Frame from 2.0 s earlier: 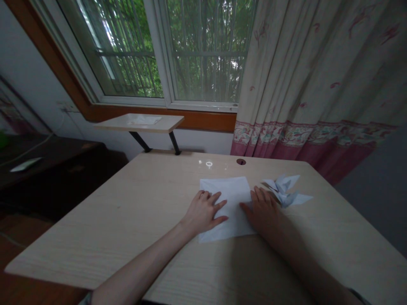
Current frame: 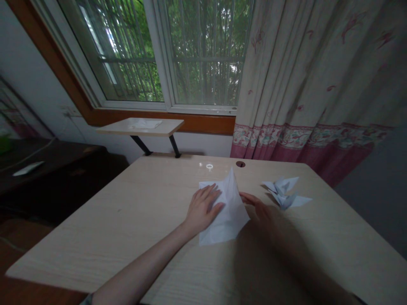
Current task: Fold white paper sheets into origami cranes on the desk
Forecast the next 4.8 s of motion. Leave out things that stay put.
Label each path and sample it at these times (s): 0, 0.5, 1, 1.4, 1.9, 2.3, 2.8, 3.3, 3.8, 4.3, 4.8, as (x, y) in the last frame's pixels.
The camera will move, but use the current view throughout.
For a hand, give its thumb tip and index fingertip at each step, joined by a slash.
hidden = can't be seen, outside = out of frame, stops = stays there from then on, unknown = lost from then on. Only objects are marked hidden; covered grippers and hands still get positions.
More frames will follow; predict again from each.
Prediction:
white square paper sheet: (226, 210) (216, 211) (216, 212) (215, 213) (221, 214) stops
left hand: (222, 204)/(221, 192) (199, 190)/(202, 177) (205, 189)/(210, 181) (208, 200)/(219, 190) (215, 201)/(220, 196) (217, 206)/(222, 200) (223, 209)/(225, 200) (222, 209)/(226, 199) (222, 209)/(223, 195) (221, 208)/(218, 193) (214, 196)/(215, 186)
right hand: (252, 202)/(238, 194) (239, 222)/(229, 201) (233, 225)/(225, 205) (232, 225)/(220, 213) (235, 218)/(225, 211) (234, 220)/(228, 207) (237, 220)/(227, 206) (233, 224)/(225, 207) (230, 234)/(226, 209) (229, 239)/(226, 209) (232, 233)/(227, 209)

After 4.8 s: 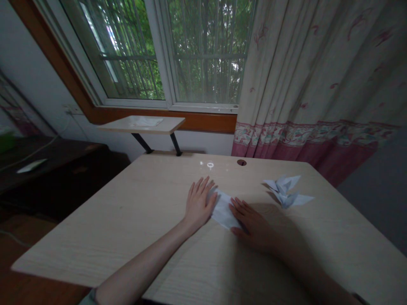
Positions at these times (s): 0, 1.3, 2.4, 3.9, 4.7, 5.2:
white square paper sheet: (223, 211) (227, 211) (225, 201) (227, 215) stops
left hand: (215, 194)/(216, 184) (216, 196)/(208, 179) (207, 202)/(221, 196) (219, 204)/(223, 203) (216, 201)/(216, 190) (217, 203)/(218, 194)
right hand: (233, 230)/(228, 207) (248, 206)/(242, 203) (243, 210)/(235, 200) (242, 212)/(232, 209) (245, 205)/(246, 192) (244, 203)/(244, 195)

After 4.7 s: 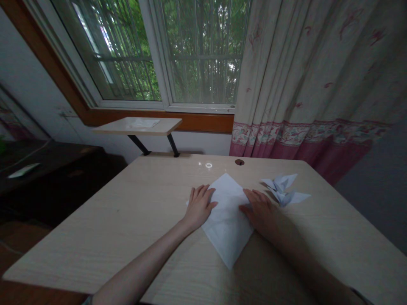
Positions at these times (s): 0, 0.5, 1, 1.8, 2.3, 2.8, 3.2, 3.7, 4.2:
white square paper sheet: (226, 214) (226, 215) (227, 214) (228, 214) (228, 219) (227, 225) (227, 226) (226, 226) (227, 218)
left hand: (214, 201)/(215, 191) (215, 203)/(216, 194) (214, 203)/(214, 194) (212, 201)/(214, 185) (210, 195)/(216, 196) (206, 195)/(218, 201) (212, 195)/(218, 203) (216, 199)/(220, 199) (224, 207)/(226, 202)
right hand: (244, 204)/(244, 192) (243, 203)/(243, 194) (244, 201)/(243, 191) (244, 203)/(246, 186) (254, 203)/(243, 194) (253, 208)/(240, 204) (243, 210)/(235, 210) (236, 216)/(229, 212) (236, 217)/(229, 205)

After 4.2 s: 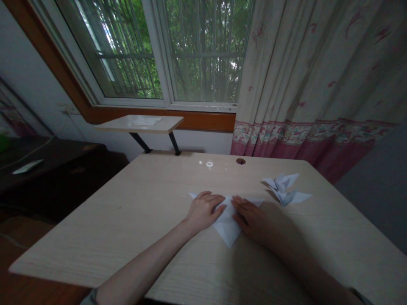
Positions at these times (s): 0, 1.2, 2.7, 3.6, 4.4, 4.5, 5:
left hand: (224, 206)/(227, 200) (225, 210)/(226, 196) (226, 212)/(221, 191) (226, 212)/(223, 193) (220, 243)/(226, 201) (220, 240)/(226, 202) (221, 223)/(224, 209)
right hand: (236, 215)/(230, 203) (239, 213)/(231, 200) (237, 214)/(233, 198) (234, 214)/(234, 197) (234, 228)/(232, 200) (234, 237)/(233, 201) (234, 235)/(231, 202)

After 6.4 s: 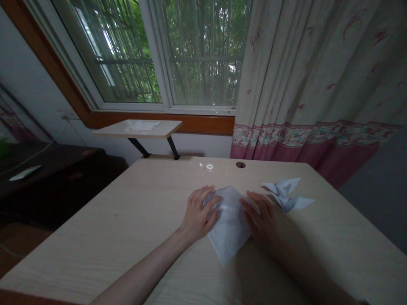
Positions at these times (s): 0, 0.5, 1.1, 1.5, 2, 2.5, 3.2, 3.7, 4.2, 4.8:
white square paper sheet: (228, 220) (229, 214) (230, 215) (231, 215) (231, 215) (231, 215) (230, 215) (229, 216) (224, 217) (215, 217)
left hand: (215, 208)/(221, 198) (219, 210)/(219, 190) (224, 223)/(229, 203) stops
right hand: (251, 212)/(240, 201) (246, 212)/(241, 197) (249, 209)/(244, 200) (249, 209)/(245, 199) (250, 208)/(246, 197) (254, 207)/(253, 192) (252, 207)/(243, 198) (250, 211)/(246, 195) (245, 221)/(236, 205) (232, 239)/(224, 213)

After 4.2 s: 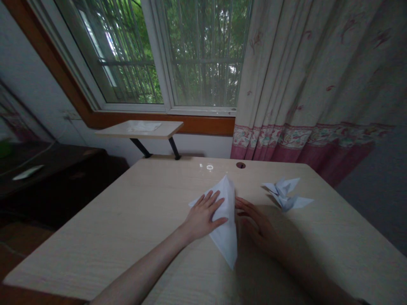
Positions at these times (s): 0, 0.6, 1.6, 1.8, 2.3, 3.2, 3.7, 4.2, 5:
white square paper sheet: (224, 216) (215, 216) (217, 218) (217, 218) (216, 218) (217, 218) (217, 218) (216, 218) (209, 202)
left hand: (226, 221)/(225, 200) (196, 189)/(203, 181) (217, 204)/(220, 198) (217, 206)/(219, 198) (217, 208)/(222, 199) (217, 209)/(220, 202) (229, 236)/(225, 206) (228, 234)/(226, 207) (211, 222)/(226, 209)
right hand: (245, 220)/(236, 204) (232, 238)/(224, 212) (230, 240)/(222, 214) (231, 239)/(222, 215) (231, 236)/(222, 219) (234, 245)/(224, 235) (245, 216)/(234, 203) (244, 215)/(234, 204) (249, 210)/(240, 198)

